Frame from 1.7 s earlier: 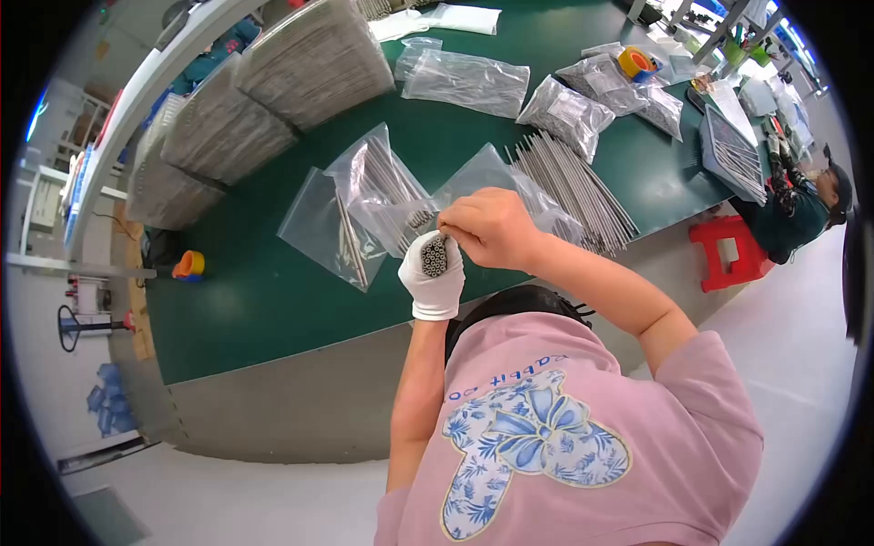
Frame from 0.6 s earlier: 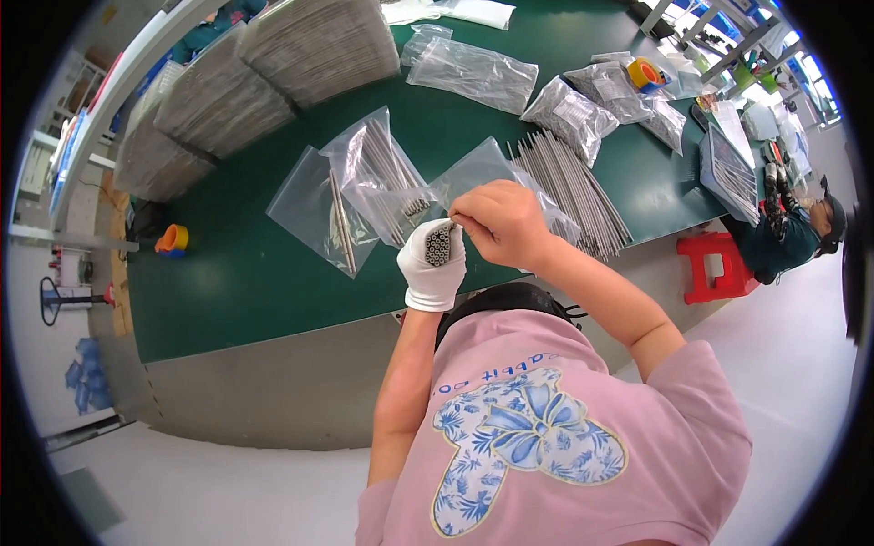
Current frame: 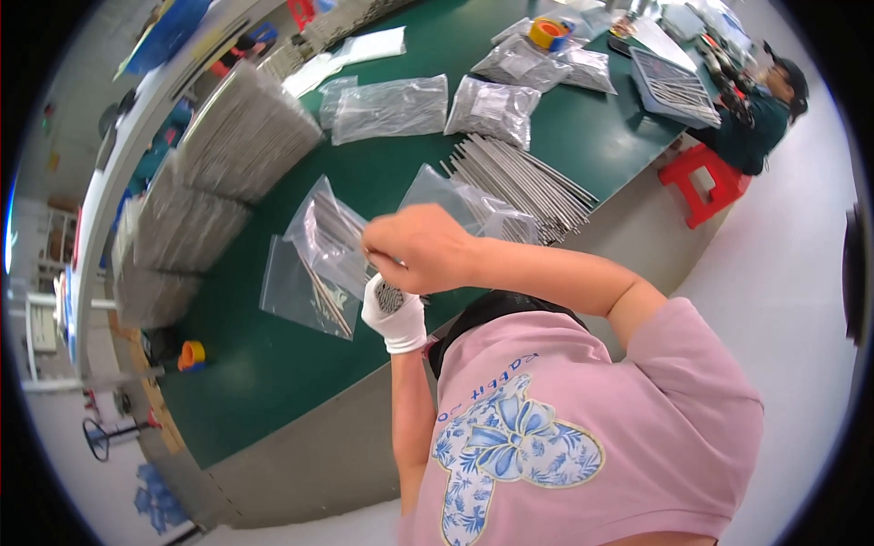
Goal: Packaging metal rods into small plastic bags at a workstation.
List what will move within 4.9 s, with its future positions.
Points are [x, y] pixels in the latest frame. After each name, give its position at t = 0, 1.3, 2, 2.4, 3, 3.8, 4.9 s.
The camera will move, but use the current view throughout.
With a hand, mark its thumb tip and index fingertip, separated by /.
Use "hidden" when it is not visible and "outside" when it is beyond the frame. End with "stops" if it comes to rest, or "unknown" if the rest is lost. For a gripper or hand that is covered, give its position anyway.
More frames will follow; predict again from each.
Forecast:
bundle of metal rods: [389, 295] [386, 306] [392, 291] [401, 289] stops
left hand: [403, 273]/[390, 271] [376, 287]/[373, 285] [406, 270]/[398, 274] [416, 267]/[403, 273] stops
right hand: [377, 254]/[373, 251] [555, 204]/[556, 202] [407, 258]/[400, 253] [393, 267]/[389, 265] [392, 274]/[389, 272] [402, 262]/[399, 260] [406, 260]/[399, 265]

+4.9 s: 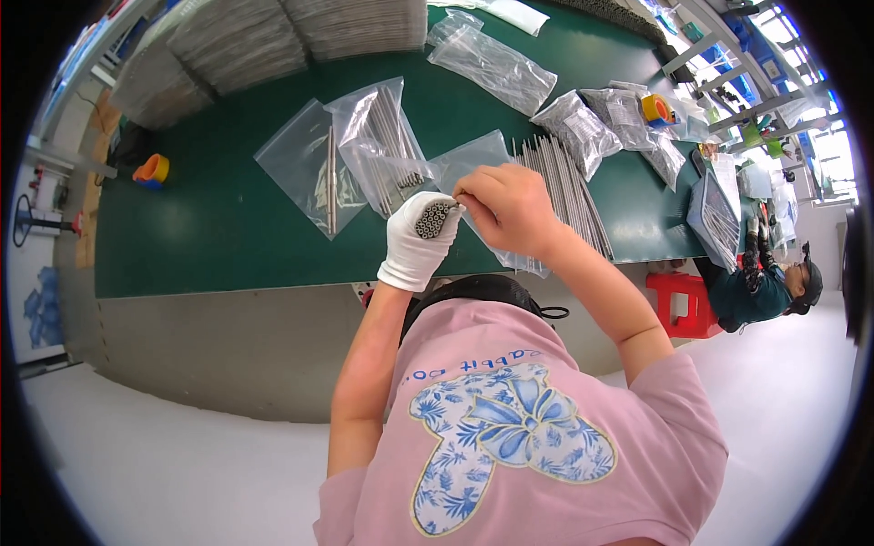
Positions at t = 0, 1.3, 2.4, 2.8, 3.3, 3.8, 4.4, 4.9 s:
bundle of metal rods: [433, 220] [438, 220] [435, 224] [420, 228] [412, 229] [408, 226] [431, 222] [438, 223]
single metal rod: hidden hidden hidden hidden [586, 154] [543, 206] hidden hidden
left hand: [457, 211]/[451, 202] [461, 211]/[455, 202] [457, 215]/[451, 206] [444, 220]/[438, 209] [427, 211]/[429, 205] [419, 208]/[420, 201] [454, 211]/[451, 203] [458, 214]/[453, 204]
right hand: [469, 195]/[463, 195] [473, 195]/[472, 193] [467, 206]/[467, 203] [455, 218]/[454, 208] [620, 155]/[625, 152] [557, 248]/[558, 250] [481, 194]/[479, 186] [462, 200]/[462, 196]

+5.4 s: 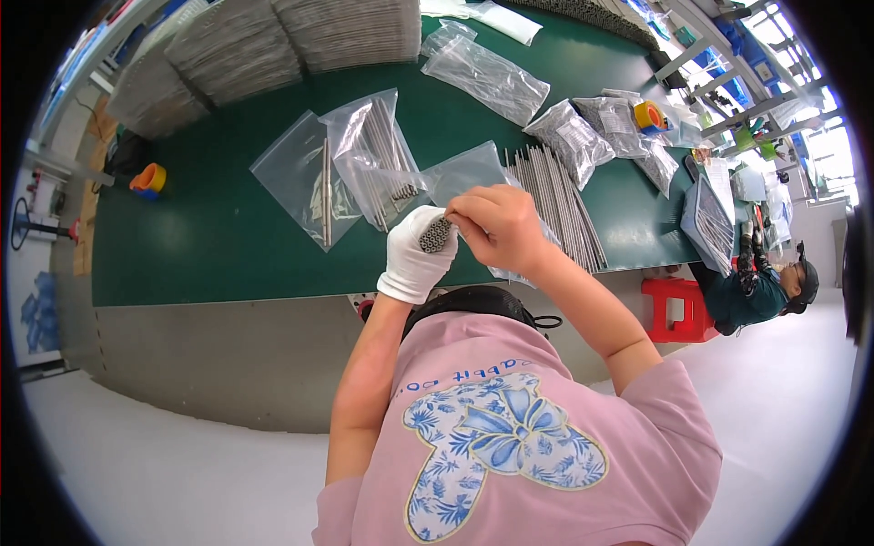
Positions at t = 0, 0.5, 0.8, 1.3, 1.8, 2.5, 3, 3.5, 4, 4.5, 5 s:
bundle of metal rods: [436, 235] [438, 235] [437, 240] [441, 242] [439, 238] [421, 240] [426, 240] [424, 238] [389, 232] [398, 239] [411, 240]
left hand: [451, 229]/[450, 214] [452, 227]/[452, 214] [451, 226]/[451, 217] [455, 231]/[453, 220] [454, 228]/[452, 215] [439, 225]/[439, 218] [443, 225]/[441, 216] [440, 226]/[435, 216] [412, 221]/[404, 207] [424, 228]/[413, 211] [425, 221]/[425, 213]
right hand: [458, 215]/[455, 212] [460, 215]/[459, 214] [465, 206]/[461, 205] [463, 213]/[462, 210] [461, 218]/[460, 216] [456, 210]/[456, 203] [457, 210]/[456, 205] [451, 214]/[452, 206] [422, 213]/[432, 212] [441, 209]/[445, 203] [480, 186]/[482, 179]

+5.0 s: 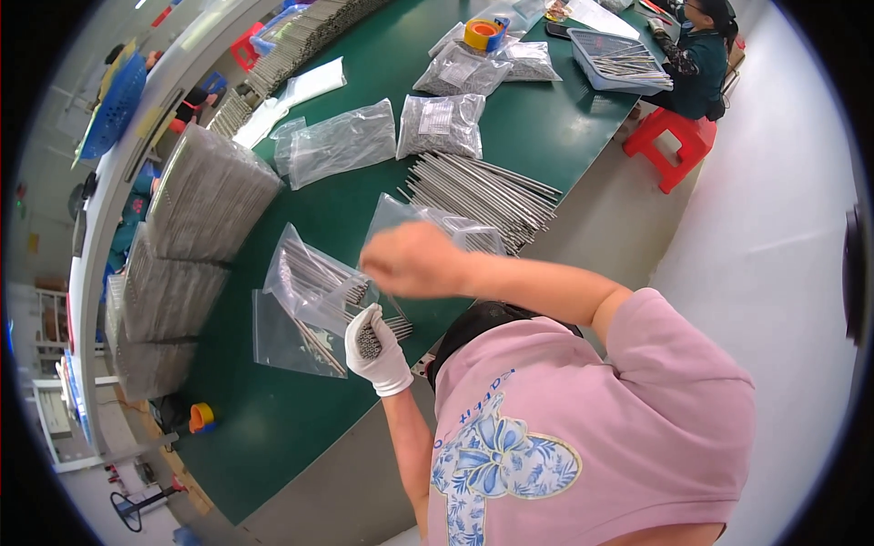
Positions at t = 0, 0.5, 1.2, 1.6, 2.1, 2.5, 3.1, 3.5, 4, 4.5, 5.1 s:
bundle of metal rods: [378, 337] [373, 334] [379, 324] [380, 325] [382, 323] [382, 321] [381, 320] [380, 320] [381, 322] stops
small metal pin: hidden hidden [386, 292] [366, 311] [367, 318] [363, 317] [363, 318] [364, 316] [365, 314] [368, 314] [372, 317]
single metal rod: [366, 289] [447, 175] hidden hidden hidden hidden hidden hidden hidden hidden hidden
right hand: [375, 271]/[372, 263] [489, 173]/[490, 170] [390, 271]/[382, 267] [367, 298]/[363, 297] [369, 309]/[366, 308] [362, 307]/[359, 306] [364, 311]/[362, 309] [369, 305]/[364, 306] [368, 305]/[364, 306] [370, 301]/[364, 303] [375, 309]/[367, 309]

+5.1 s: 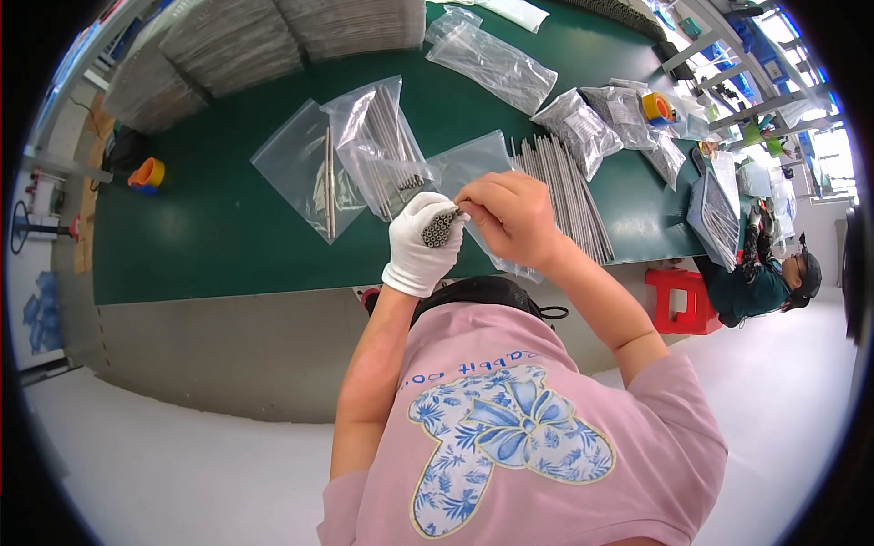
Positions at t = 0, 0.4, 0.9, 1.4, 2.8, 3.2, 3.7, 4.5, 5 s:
bundle of metal rods: [438, 229] [436, 228] [433, 231] [410, 228] [431, 224] [434, 225] stops
small metal pin: [457, 212] [474, 187] hidden hidden [443, 205] [442, 206] [449, 204] [454, 206] [444, 206]
small bunch of metal rods: hidden hidden [457, 211] [485, 172] [442, 170] stops
left hand: [460, 217]/[455, 208] [458, 218]/[460, 205] [456, 224]/[457, 206] [438, 212]/[440, 199] [456, 214]/[449, 205] stops
right hand: [465, 207]/[464, 201] [483, 181]/[479, 173] [458, 219]/[458, 204] [492, 161]/[498, 151] [454, 197]/[453, 193] [447, 200]/[448, 198] [456, 200]/[455, 198] [464, 197]/[462, 198] [453, 202]/[452, 201]

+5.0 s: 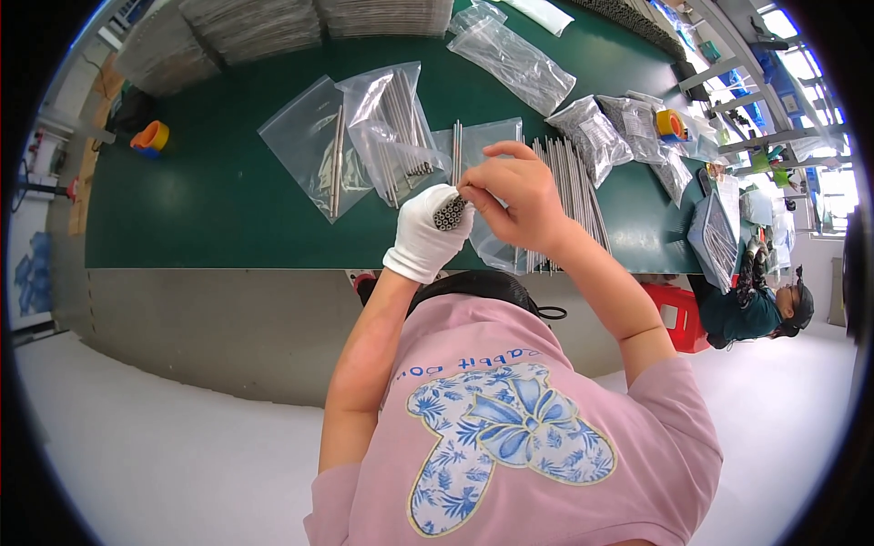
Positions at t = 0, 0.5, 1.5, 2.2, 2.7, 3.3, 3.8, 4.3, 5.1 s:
bundle of metal rods: [449, 213] [449, 213] [447, 213] [448, 212] [449, 212] [445, 212] [438, 208] [437, 203] [424, 209]
small metal pin: [459, 194] [456, 197] [460, 198] [462, 197] [468, 199] [487, 175] hidden hidden hidden
single metal rod: hidden hidden hidden hidden hidden hidden [478, 179] [590, 120] [551, 186]
left hand: [467, 207]/[464, 202] [467, 205]/[463, 202] [466, 208]/[468, 196] [469, 205]/[468, 193] [472, 205]/[466, 195] [470, 201]/[466, 194] [466, 195]/[458, 188] [458, 193]/[456, 189] [450, 199]/[444, 195]
right hand: [468, 191]/[468, 189] [466, 192]/[464, 191] [467, 199]/[470, 197] [470, 197]/[470, 193] [475, 195]/[478, 191] [494, 168]/[494, 163] [496, 160]/[498, 151] [614, 113]/[616, 107] [548, 214]/[549, 210]

